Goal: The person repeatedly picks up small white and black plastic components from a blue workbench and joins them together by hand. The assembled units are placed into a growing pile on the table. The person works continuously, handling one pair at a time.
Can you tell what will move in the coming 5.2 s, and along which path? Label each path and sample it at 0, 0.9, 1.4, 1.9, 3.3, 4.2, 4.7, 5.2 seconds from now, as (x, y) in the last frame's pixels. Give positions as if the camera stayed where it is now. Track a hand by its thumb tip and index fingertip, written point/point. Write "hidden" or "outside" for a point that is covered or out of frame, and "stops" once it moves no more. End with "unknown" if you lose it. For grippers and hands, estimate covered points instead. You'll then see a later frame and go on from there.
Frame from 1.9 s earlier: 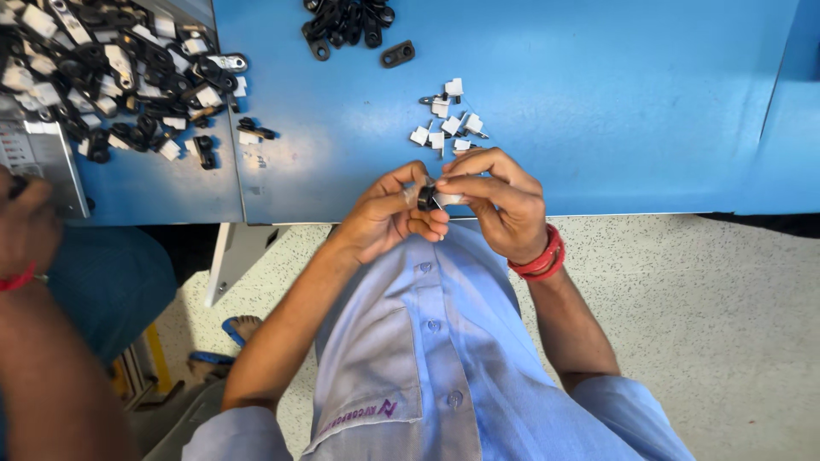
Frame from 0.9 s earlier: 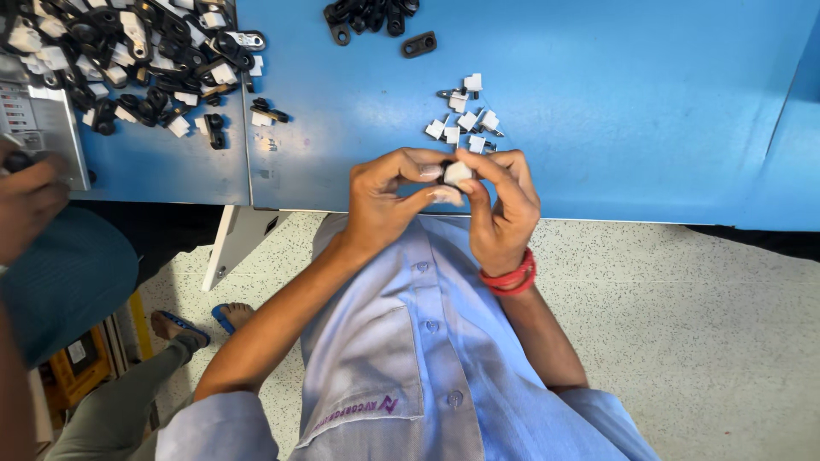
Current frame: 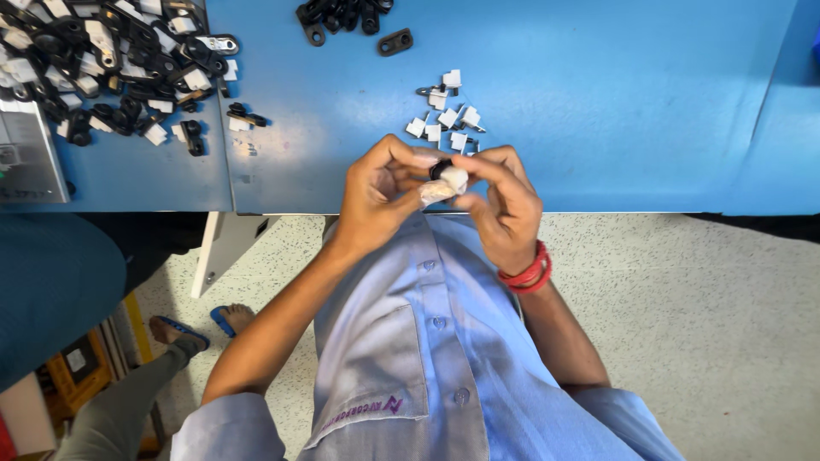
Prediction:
black oval plastic link: (439, 169) (455, 179) (452, 199) (467, 178) hidden hidden hidden hidden
white plastic block with metal tab: (455, 179) (480, 187) (461, 215) (470, 205) hidden hidden hidden hidden
black oval plastic link: (395, 42) (395, 42) (395, 42) (395, 42) (421, 47) (472, 231) (479, 195) (505, 202)
white plastic block with metal tab: (459, 142) (459, 142) (459, 142) (459, 142) (515, 167) (511, 225) (498, 199) (527, 203)
left hand: (437, 186)/(427, 164) (425, 173)/(440, 177) (444, 176)/(442, 183) (441, 192)/(457, 166) (402, 67)/(409, 17) (443, 203)/(471, 219) (461, 211)/(450, 185) (447, 196)/(457, 190)
right hand: (452, 194)/(457, 158) (469, 180)/(490, 172) (444, 227)/(466, 196) (449, 226)/(480, 186) (490, 179)/(507, 169) (482, 230)/(487, 227) (475, 204)/(483, 167) (482, 200)/(521, 189)

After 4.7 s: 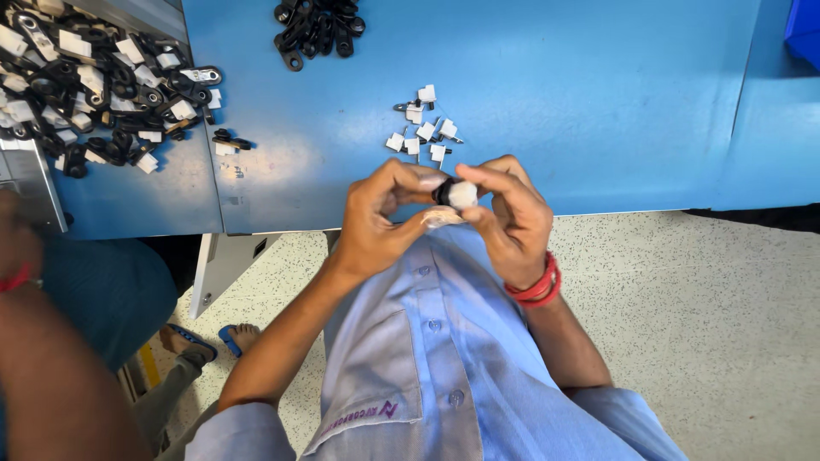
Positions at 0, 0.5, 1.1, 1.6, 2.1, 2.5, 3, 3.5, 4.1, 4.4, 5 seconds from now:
black oval plastic link: (443, 192) (468, 199) (450, 188) (457, 203) (464, 184) (329, 123) hidden hidden hidden hidden hidden
white plastic block with metal tab: (463, 195) (486, 198) (469, 209) (462, 231) (464, 211) (345, 113) hidden hidden hidden hidden hidden
black oval plastic link: hidden hidden hidden hidden hidden hidden hidden (401, 133) (433, 185) (436, 202) (450, 233)
white plastic block with metal tab: (437, 152) (437, 152) (437, 152) (437, 152) (437, 152) (437, 152) (465, 165) (465, 160) (467, 168) (456, 188) (465, 227)
left hand: (445, 213)/(433, 189) (432, 200)/(442, 194) (436, 203)/(437, 189) (446, 196)/(454, 195) (443, 198)/(455, 167) (316, 139)/(310, 109) (278, 90)/(270, 54) (396, 149)/(390, 121) (420, 176)/(430, 155) (420, 190)/(435, 175) (434, 216)/(437, 210)
right hand: (458, 206)/(463, 169) (464, 202)/(500, 188) (442, 227)/(476, 202) (444, 247)/(476, 209) (440, 229)/(479, 189) (469, 161)/(486, 110) (456, 173)/(471, 155) (459, 166)/(465, 142) (459, 174)/(472, 152) (452, 192)/(460, 173) (467, 225)/(461, 211)

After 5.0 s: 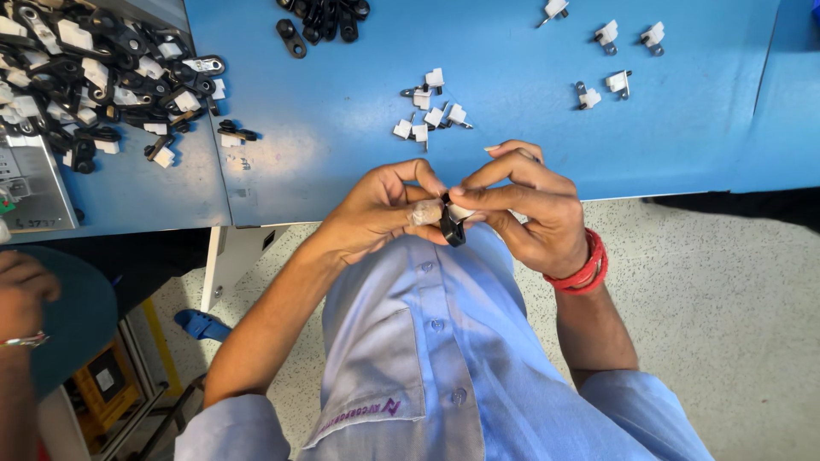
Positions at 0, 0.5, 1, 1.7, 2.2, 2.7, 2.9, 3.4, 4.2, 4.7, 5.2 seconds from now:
black oval plastic link: (451, 223) (460, 229) (461, 180) (463, 187) (447, 196) (447, 184) (458, 184) (425, 167) (261, 119) hidden hidden
white plastic block with metal tab: (461, 211) (462, 209) (464, 198) (488, 203) (455, 225) (450, 211) (457, 209) (438, 163) (269, 101) hidden hidden
black oval plastic link: (291, 38) (291, 38) (291, 38) (291, 38) (291, 38) (291, 38) (291, 38) (291, 38) (291, 38) (290, 54) (354, 149)
handful of white plastic blocks: (606, 54) (606, 54) (606, 54) (606, 54) (606, 54) (606, 54) (606, 54) (606, 54) (505, 73) (471, 120) (471, 120)
left hand: (435, 206)/(438, 199) (439, 217)/(433, 199) (431, 203)/(433, 168) (437, 190)/(441, 190) (437, 198)/(437, 193) (429, 193)/(438, 175) (436, 209)/(445, 177) (411, 171)/(415, 151) (265, 102)/(257, 81) (293, 76)/(292, 58) (359, 162)/(359, 121)
right hand: (468, 214)/(461, 200) (463, 212)/(463, 193) (456, 215)/(481, 179) (453, 200)/(486, 189) (439, 246)/(455, 206) (436, 228)/(458, 192) (435, 229)/(469, 191) (446, 185)/(461, 131) (484, 88)/(478, 79) (406, 156)/(415, 129) (408, 159)/(417, 135)

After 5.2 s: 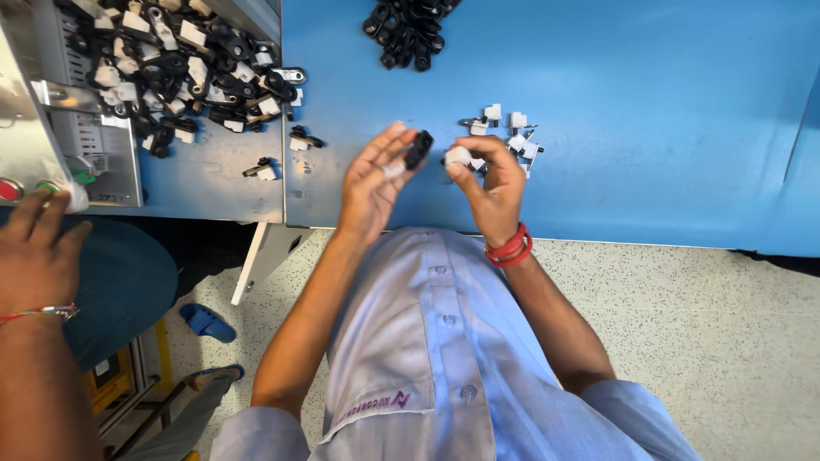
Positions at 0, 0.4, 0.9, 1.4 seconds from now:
black oval plastic link: (418, 150) (456, 195) (475, 234) (479, 190)
white plastic block with metal tab: (457, 158) (466, 176) (491, 221) (478, 190)
left hand: (396, 166)/(400, 128) (434, 178)/(446, 158) (454, 205)/(472, 216) (453, 204)/(444, 192)
right hand: (444, 168)/(456, 147) (462, 185)/(468, 163) (495, 212)/(491, 203) (472, 204)/(484, 172)

